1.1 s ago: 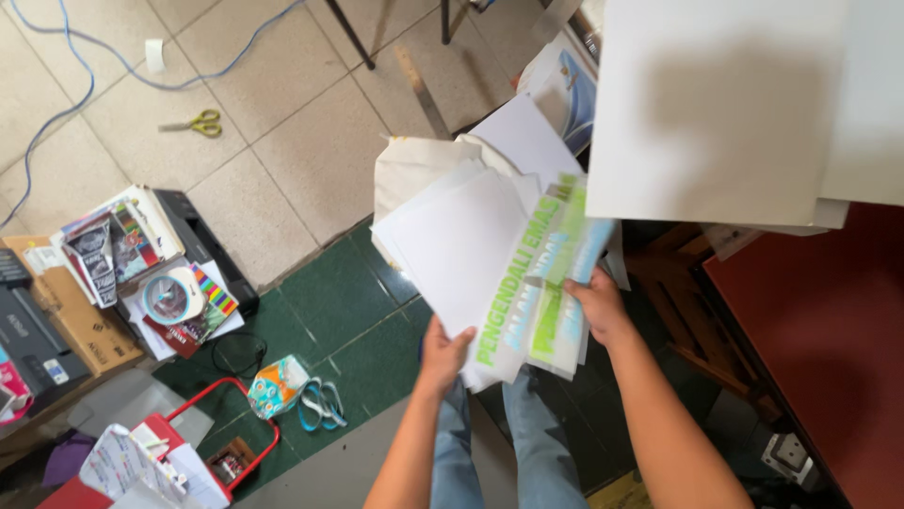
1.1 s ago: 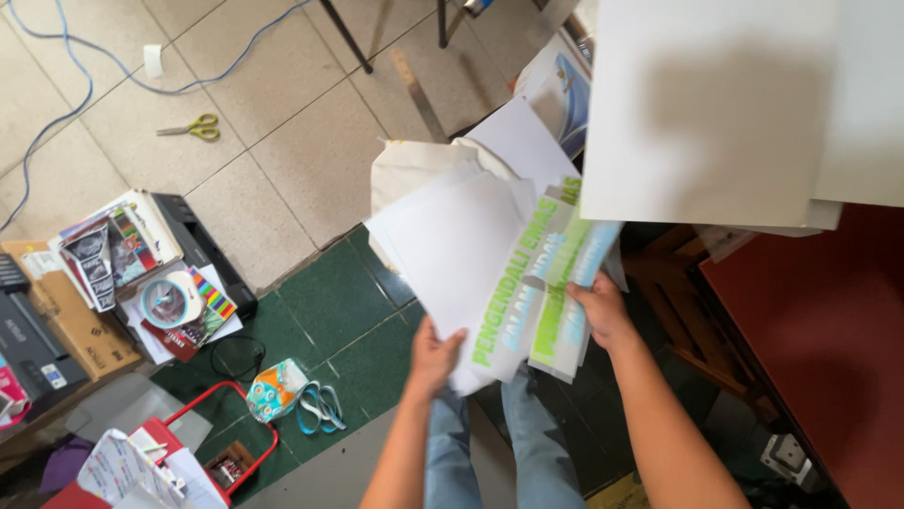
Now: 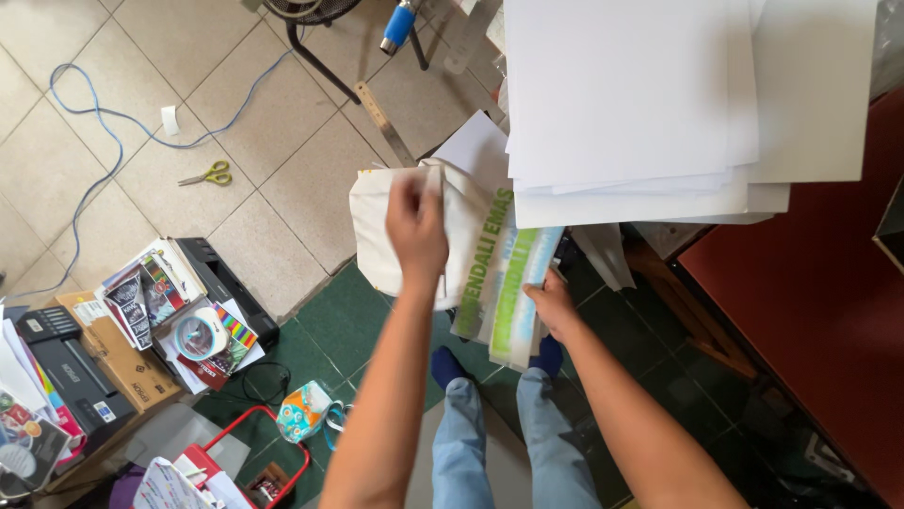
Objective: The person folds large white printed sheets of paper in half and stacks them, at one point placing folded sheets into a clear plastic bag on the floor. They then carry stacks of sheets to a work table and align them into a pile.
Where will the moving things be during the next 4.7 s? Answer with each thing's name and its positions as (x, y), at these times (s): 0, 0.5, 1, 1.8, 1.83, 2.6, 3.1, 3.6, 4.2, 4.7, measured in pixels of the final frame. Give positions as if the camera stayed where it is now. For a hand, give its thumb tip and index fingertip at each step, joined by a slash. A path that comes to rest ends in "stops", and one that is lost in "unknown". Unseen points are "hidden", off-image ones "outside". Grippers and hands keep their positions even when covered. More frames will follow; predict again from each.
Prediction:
transfer film strips with green and blue lettering: (508, 283) (511, 292) (468, 340) (398, 377) (393, 384) (129, 329) outside outside outside hidden
white paper sheets: (475, 150) (475, 150) (475, 150) (445, 157) (452, 146) (291, 216) outside outside outside outside
left hand: (435, 184)/(435, 190) (489, 305)/(491, 293) (468, 348)/(464, 330) (398, 372)/(394, 359) (394, 381)/(391, 368) (142, 344)/(148, 325) outside outside outside unknown
right hand: (517, 279)/(515, 262) (525, 290)/(521, 274) (523, 247)/(531, 241) (507, 219)/(505, 229) (515, 209)/(515, 221) (280, 177)/(276, 159) outside outside outside outside

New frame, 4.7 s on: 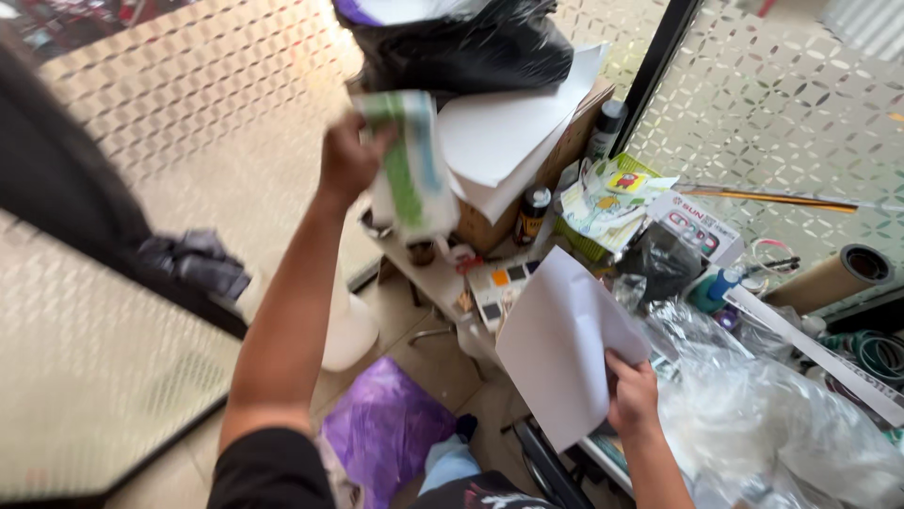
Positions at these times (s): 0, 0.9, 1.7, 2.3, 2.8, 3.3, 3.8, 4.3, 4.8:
transfer film strips with green and blue lettering: (407, 163) outside hidden hidden hidden hidden hidden hidden hidden
white paper sheets: (565, 344) (570, 258) outside outside outside outside outside outside outside
left hand: (392, 129)/(389, 119) (451, 19)/(435, 21) outside outside outside outside outside outside outside
right hand: (609, 351)/(611, 334) (629, 263)/(641, 250) outside outside outside outside outside outside outside

